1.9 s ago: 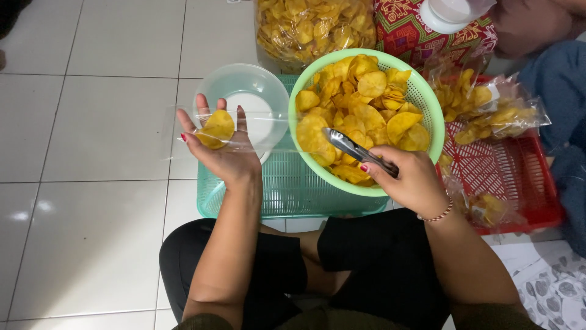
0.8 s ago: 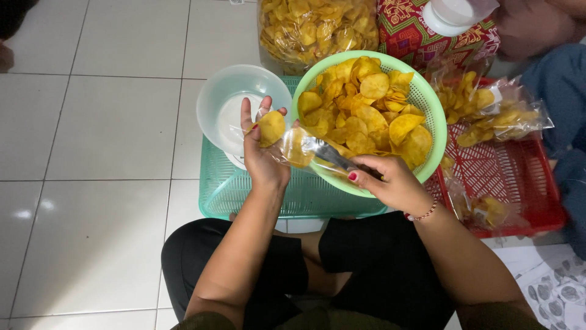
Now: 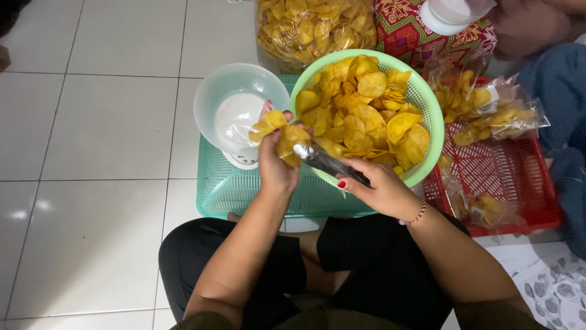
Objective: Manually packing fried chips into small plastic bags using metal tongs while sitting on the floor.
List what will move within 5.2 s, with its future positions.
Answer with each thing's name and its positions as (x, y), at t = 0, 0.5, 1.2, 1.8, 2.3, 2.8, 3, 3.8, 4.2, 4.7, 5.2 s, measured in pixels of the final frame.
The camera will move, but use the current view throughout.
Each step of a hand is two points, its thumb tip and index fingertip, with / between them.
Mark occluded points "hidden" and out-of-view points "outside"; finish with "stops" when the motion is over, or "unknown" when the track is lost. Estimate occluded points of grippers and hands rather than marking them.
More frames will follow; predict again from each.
metal tongs: (331, 165) (332, 165) (324, 163) (326, 160) (327, 159) (384, 111) (369, 128) (364, 137) (383, 112) (353, 140) (377, 120)
small clear plastic bag of chips: (279, 138) (276, 136) (275, 124) (272, 124) (274, 121) (261, 121) (294, 130) (301, 143) (259, 129) (245, 125) (242, 125)
yellow fried chip: (293, 144) (288, 143) (283, 128) (274, 123) (274, 115) hidden hidden hidden hidden hidden hidden
left hand: (278, 131)/(271, 106) (263, 124)/(261, 101) (281, 124)/(292, 109) (268, 117)/(276, 97) (287, 124)/(299, 105) (248, 111)/(262, 94) (288, 123)/(305, 110) (278, 121)/(293, 118) (227, 106)/(253, 102) (207, 109)/(235, 106) (207, 112)/(232, 108)
right hand: (340, 180)/(337, 161) (357, 183)/(343, 164) (344, 182)/(330, 162) (342, 177)/(333, 151) (338, 174)/(333, 150) (378, 157)/(368, 134) (351, 168)/(365, 155) (349, 166)/(350, 162) (398, 135)/(397, 105) (360, 153)/(364, 141) (384, 138)/(385, 124)

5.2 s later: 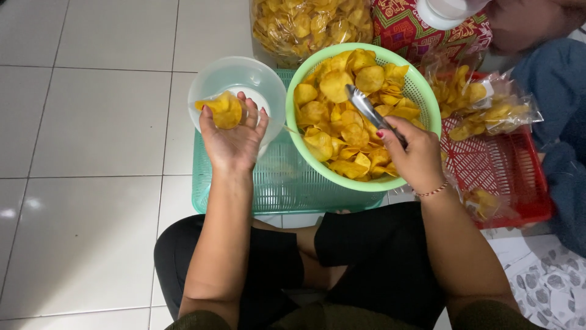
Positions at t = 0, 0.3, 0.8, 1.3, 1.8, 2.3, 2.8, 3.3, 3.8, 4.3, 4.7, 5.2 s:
metal tongs: (374, 116) (366, 117) (365, 141) (346, 153) (336, 151) (331, 149) (319, 146) (316, 151) (314, 150) (347, 127) (354, 128) (352, 124)
small clear plastic bag of chips: (238, 120) (235, 120) (212, 119) (225, 117) (264, 116) (270, 114) (267, 114) (261, 111) (249, 108) (263, 119) (288, 127) (295, 127)
yellow fried chip: (336, 86) (330, 86) (312, 116) (296, 133) (289, 135) (288, 133) (275, 122) (262, 115) hidden hidden hidden hidden
left hand: (203, 107)/(228, 103) (195, 106)/(221, 104) (169, 124)/(190, 99) (193, 123)/(208, 95) (262, 121)/(250, 99) (272, 123)/(265, 100) (286, 124)/(265, 104) (275, 122)/(261, 103) (258, 112)/(257, 96) (250, 112)/(259, 99) (274, 119)/(279, 106) (292, 132)/(284, 102)
right hand: (381, 133)/(382, 119) (379, 137)/(371, 123) (378, 155)/(370, 137) (359, 165)/(350, 149) (349, 163)/(340, 149) (345, 161)/(338, 149) (335, 162)/(328, 152) (336, 167)/(329, 156) (337, 167)/(327, 153) (338, 167)/(350, 124) (341, 161)/(348, 150) (344, 159)/(352, 127)

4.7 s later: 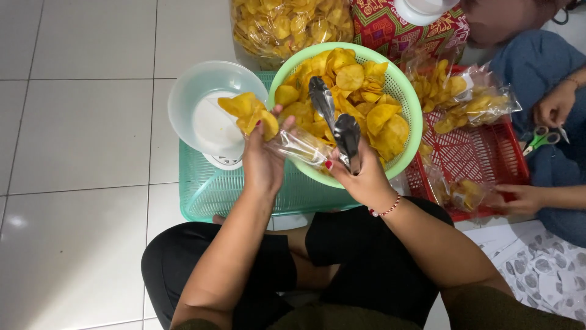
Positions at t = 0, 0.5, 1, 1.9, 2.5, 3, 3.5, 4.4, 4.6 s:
metal tongs: (339, 128) (337, 125) (324, 136) (369, 104) (343, 145) (362, 122) (361, 147) (361, 126) (361, 131)
small clear plastic bag of chips: (273, 130) (280, 130) (280, 142) (243, 128) (239, 128) stops
left hand: (259, 123)/(263, 109) (277, 135)/(268, 105) (253, 121)/(267, 107) (211, 109)/(231, 101) (211, 110)/(225, 101) stops
right hand: (328, 162)/(334, 151) (330, 159)/(337, 128) (326, 169)/(332, 130) (364, 142)/(363, 114) (349, 159)/(352, 136) (365, 134)/(366, 118) (371, 165)/(372, 139) (371, 143)/(378, 121) (372, 150)/(378, 127)

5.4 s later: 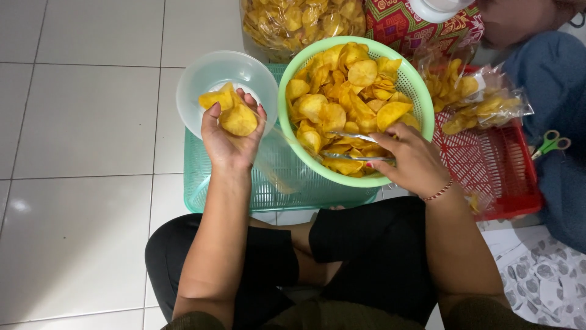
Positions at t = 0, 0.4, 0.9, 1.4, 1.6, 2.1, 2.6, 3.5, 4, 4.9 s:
metal tongs: (360, 148) (349, 148) (365, 142) (362, 150) (367, 153) (361, 140) (400, 126) (372, 123) (348, 144) (369, 132)
small yellow fried chip: hidden hidden hidden hidden hidden hidden (346, 115) (260, 132) stops
right hand: (374, 164)/(374, 138) (360, 163)/(358, 134) (382, 154)/(379, 136) (377, 162)/(376, 143) (384, 163)/(382, 146) (380, 145)/(376, 134) (409, 138)/(405, 117) (387, 139)/(392, 113) (360, 158)/(361, 137) (382, 151)/(382, 123)

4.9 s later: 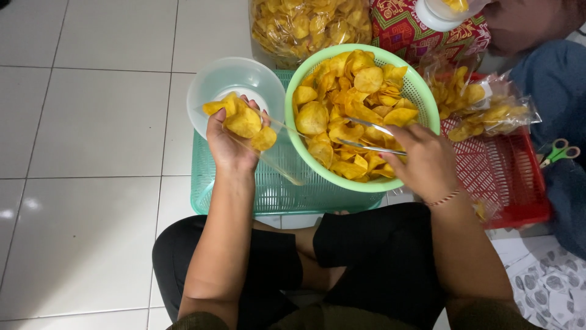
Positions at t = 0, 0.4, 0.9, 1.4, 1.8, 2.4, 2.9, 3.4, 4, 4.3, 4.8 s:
metal tongs: (375, 138) (393, 140) (394, 145) (374, 154) (369, 155) (340, 151) (337, 149) (392, 104) (310, 40) (279, 52) (357, 90)
small clear plastic bag of chips: (248, 126) (249, 126) (244, 123) (244, 123) (239, 121) (286, 129) (283, 127) (256, 117) (273, 98) (267, 109) (251, 124)
small yellow fried chip: (264, 138) (265, 139) (263, 135) (265, 135) (263, 132) (294, 131) (283, 128) (272, 126) hidden hidden hidden
left hand: (225, 108)/(235, 100) (224, 109)/(240, 96) (220, 111)/(231, 97) (219, 113)/(231, 95) (215, 111)/(220, 96) (274, 125)/(265, 114) (274, 124)/(260, 111) (227, 108)/(241, 94) (242, 102)/(258, 98) (266, 131)/(227, 94) (259, 119)/(253, 116)
right hand: (388, 157)/(388, 129) (412, 154)/(408, 128) (407, 160)/(403, 134) (397, 164)/(396, 145) (389, 164)/(386, 152) (360, 163)/(361, 149) (355, 163)/(362, 140) (395, 143)/(374, 125) (305, 93)/(304, 93) (285, 106)/(285, 99) (354, 133)/(347, 126)

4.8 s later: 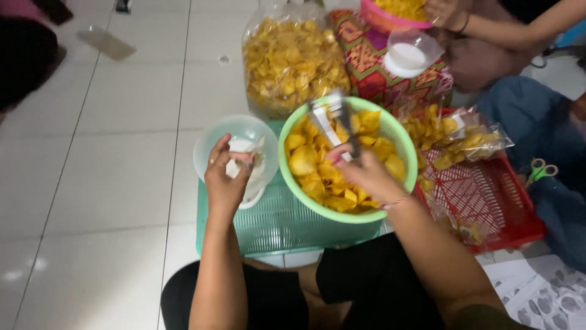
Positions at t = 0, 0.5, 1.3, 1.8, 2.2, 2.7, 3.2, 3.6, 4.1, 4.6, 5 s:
metal tongs: (337, 128) (391, 129) (375, 135) (263, 270) (249, 230) (254, 230) (253, 228) (261, 233) (271, 194) (240, 214) (280, 154)
small clear plastic bag of chips: (247, 163) (251, 166) (241, 159) (241, 156) (241, 156) (241, 156) (241, 156) (241, 156) (241, 156) (238, 151) (272, 139)
left hand: (253, 159)/(248, 157) (242, 195)/(240, 185) (231, 189)/(232, 180) (203, 173)/(197, 164) (224, 183)/(220, 175) (239, 177)/(227, 173) (235, 176)/(220, 166) (233, 179)/(218, 169) (208, 172)/(195, 163) (203, 172)/(192, 162) (210, 182)/(205, 174)
right hand: (339, 165)/(332, 159) (381, 150)/(370, 151) (367, 159)/(359, 156) (269, 235)/(262, 237) (267, 214)/(261, 209) (270, 211)/(264, 206) (273, 212)/(263, 204) (286, 222)/(272, 213) (279, 191)/(278, 174) (255, 187)/(255, 181) (298, 132)/(298, 127)

